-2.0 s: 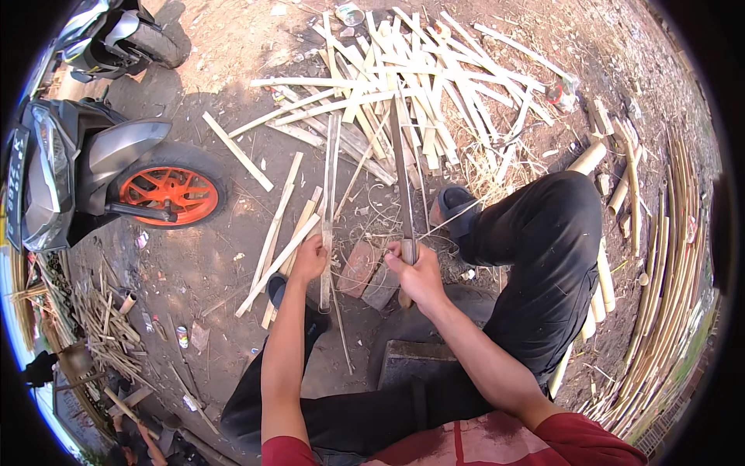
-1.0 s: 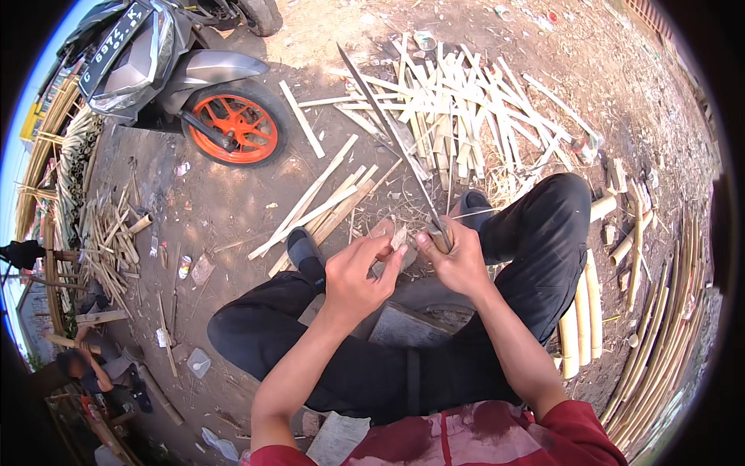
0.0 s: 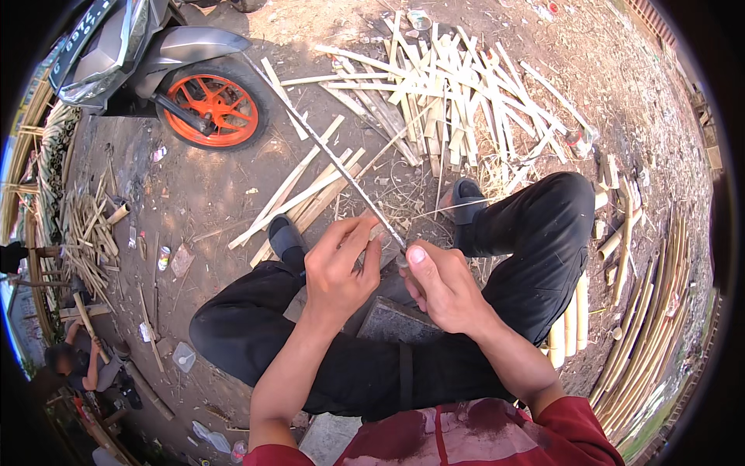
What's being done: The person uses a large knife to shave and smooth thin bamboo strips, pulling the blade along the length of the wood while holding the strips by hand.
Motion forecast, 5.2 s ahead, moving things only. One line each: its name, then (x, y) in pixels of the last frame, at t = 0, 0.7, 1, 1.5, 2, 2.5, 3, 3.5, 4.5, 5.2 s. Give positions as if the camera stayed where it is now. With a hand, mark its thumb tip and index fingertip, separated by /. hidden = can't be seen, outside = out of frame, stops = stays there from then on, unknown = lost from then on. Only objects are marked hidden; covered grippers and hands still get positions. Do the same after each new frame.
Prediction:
large knife with wooden handle: (340, 167) (347, 159) (345, 159) (349, 157) (353, 151) (343, 157) (340, 167) (347, 157) (359, 142) (369, 178)
thin bamboo strip: (376, 232) (379, 228) (380, 227) (382, 226) (382, 224) (382, 227) hidden hidden (370, 185) (361, 182)
left hand: (376, 238)/(373, 220) (379, 235)/(375, 218) (379, 233)/(376, 218) (382, 234)/(381, 215) (378, 232)/(382, 211) (381, 234)/(380, 212) (336, 232)/(298, 194) (452, 95)/(511, 30) (373, 183)/(369, 171) (344, 164)/(340, 154)
right hand: (418, 246)/(411, 278) (417, 239)/(414, 279) (415, 241)/(413, 277) (418, 241)/(417, 279) (422, 235)/(417, 278) (413, 241)/(417, 271) (411, 246)/(419, 276) (418, 225)/(429, 260) (394, 213)/(416, 221) (399, 228)/(409, 216)

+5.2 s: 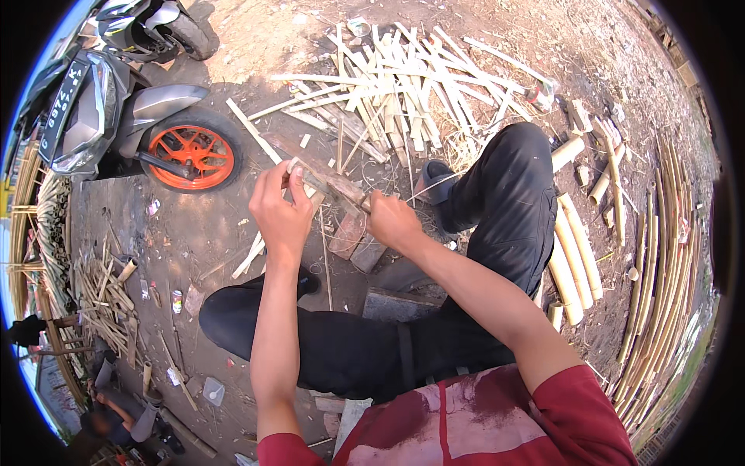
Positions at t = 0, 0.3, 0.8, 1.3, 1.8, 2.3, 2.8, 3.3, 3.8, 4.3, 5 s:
large knife with wooden handle: (332, 182) (340, 187) (336, 197) (338, 206) (338, 205) (340, 207) (348, 210) (364, 220) (347, 203) (338, 183) (266, 177)
thin bamboo strip: (312, 183) (315, 179) (305, 184) (296, 191) (299, 190) (299, 190) (327, 203) (324, 204) (303, 194) (315, 200) (303, 206)
left hand: (294, 172)/(289, 165) (297, 171)/(291, 164) (275, 169)/(268, 163) (265, 183)/(259, 177) (265, 177)/(258, 174) (263, 180)/(256, 176) (292, 187)/(290, 204) (282, 181)/(282, 200) (261, 157)/(272, 168) (301, 202)/(296, 189) (284, 216)/(277, 206)
right hand: (370, 219)/(377, 206) (374, 223)/(379, 214) (358, 227)/(366, 227) (348, 248)/(354, 248) (369, 241)/(371, 235) (364, 256)/(361, 257) (382, 249)/(387, 252) (387, 248)/(391, 244) (355, 232)/(371, 244) (353, 225)/(370, 244) (317, 221)/(319, 254)

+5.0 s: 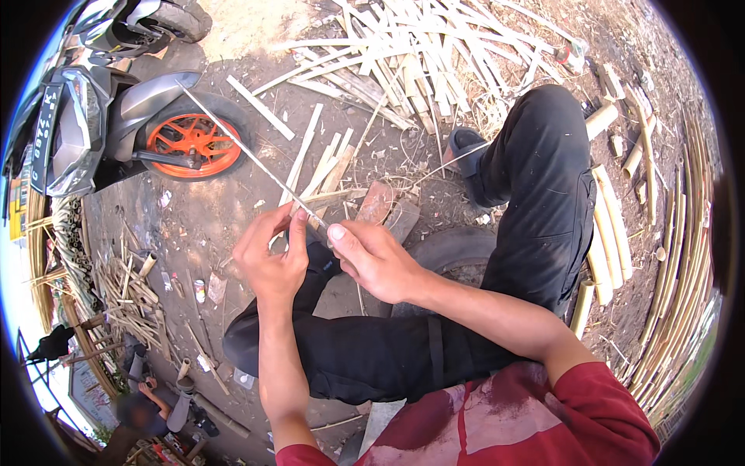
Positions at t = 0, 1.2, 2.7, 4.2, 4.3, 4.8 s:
large knife with wooden handle: (270, 174) (345, 191) (305, 191) (369, 200) (368, 199) (350, 199)
thin bamboo strip: (320, 202) (330, 206) (323, 209) (306, 209) stops
left hand: (298, 215)/(289, 204) (298, 222)/(290, 219) (275, 238)/(270, 226) (245, 230)/(240, 232) (245, 228)/(238, 230) (241, 221)/(236, 226)
right hand: (338, 224)/(343, 257) (379, 224)/(392, 251) (353, 222)/(370, 249) (388, 216)/(406, 244) (388, 216)/(404, 248) (378, 217)/(394, 248)

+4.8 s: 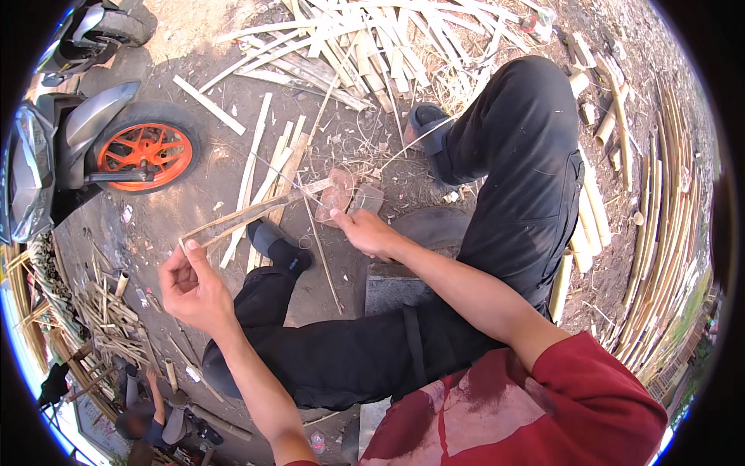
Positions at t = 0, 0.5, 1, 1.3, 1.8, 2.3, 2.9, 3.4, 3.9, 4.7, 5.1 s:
large knife with wooden handle: (306, 193) (285, 202) (314, 196) (329, 203) (347, 211) (326, 210) (343, 201) (289, 198) (125, 390) (216, 220) (279, 189)
thin bamboo strip: (256, 211) (254, 210) (251, 217) (250, 216) (256, 224) (252, 223) (242, 223) (238, 226) (242, 227) (223, 237) (240, 229)
left hand: (189, 242)/(186, 247) (191, 245)/(183, 239) (186, 252)/(185, 256) (184, 249)/(183, 257) (184, 260)/(185, 267) (184, 250)/(184, 258) (188, 245)/(186, 253) (190, 244)/(188, 250) (189, 251)/(188, 259) stops
right hand: (338, 209)/(359, 240) (326, 220)/(345, 242) (346, 215)/(364, 242) (350, 217)/(372, 246) (356, 217)/(374, 247) (344, 218)/(367, 244) (355, 211)/(374, 235) (319, 224)/(345, 240) outside/(227, 430) (278, 278)/(302, 253) (330, 244)/(352, 228)

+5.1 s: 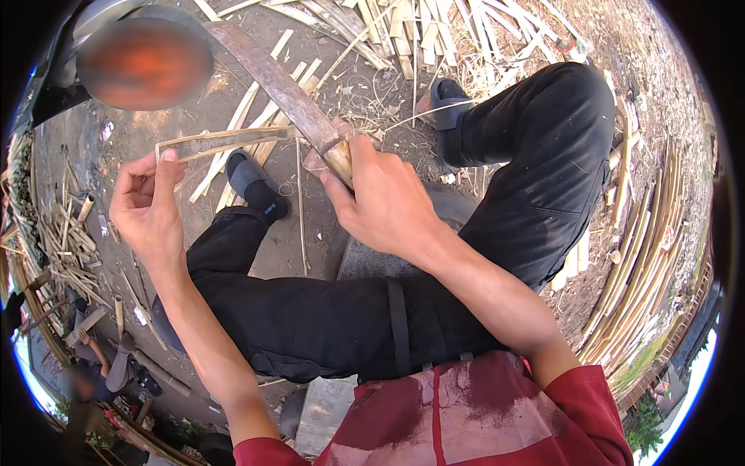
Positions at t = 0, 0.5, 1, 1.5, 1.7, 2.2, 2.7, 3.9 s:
large knife with wooden handle: (293, 103) (287, 135) (298, 123) (359, 158) (314, 139) (317, 147) (344, 152) (333, 121)
thin bamboo strip: (233, 139) (239, 138) (245, 121) (245, 128) (245, 132) (247, 133) (231, 138) (273, 133)
left hand: (168, 153)/(163, 156) (163, 156)/(158, 160) (175, 139)/(170, 136) (174, 148)/(166, 141) (170, 150)/(164, 148) (170, 151)/(164, 155) (159, 153)/(155, 161) (209, 156)/(195, 131)
right hand: (334, 178)/(362, 167) (329, 181)/(351, 209) (343, 164)/(358, 190) (370, 170)/(376, 202) (345, 167)/(358, 196) (344, 179)/(361, 201) (360, 168)/(373, 199) (355, 149)/(369, 191)

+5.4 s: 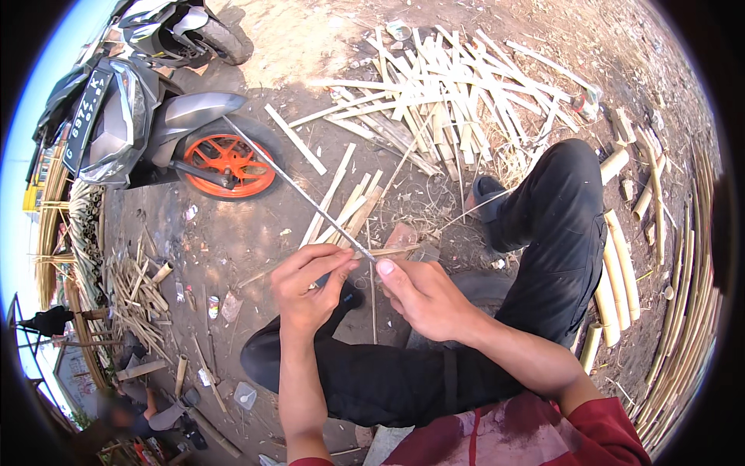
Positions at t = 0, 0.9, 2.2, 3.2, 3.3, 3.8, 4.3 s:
large knife with wooden handle: (312, 203) (314, 202) (384, 272) (382, 244) (363, 241) (342, 238) (351, 243)
thin bamboo strip: (375, 253) (372, 257) hidden (357, 295) (359, 283) (393, 268) (404, 258)
left hand: (351, 262)/(347, 252) (365, 264)/(357, 252) (374, 184)/(386, 132) (331, 326)/(322, 317) (337, 301)/(328, 296) (371, 286)/(372, 276) (374, 275)/(375, 271)
right hand: (385, 259)/(386, 289) (390, 263)/(393, 285) (404, 295)/(426, 310) (421, 278)/(436, 302) (413, 284)/(427, 313) (402, 285)/(417, 308) (419, 283)/(433, 308)

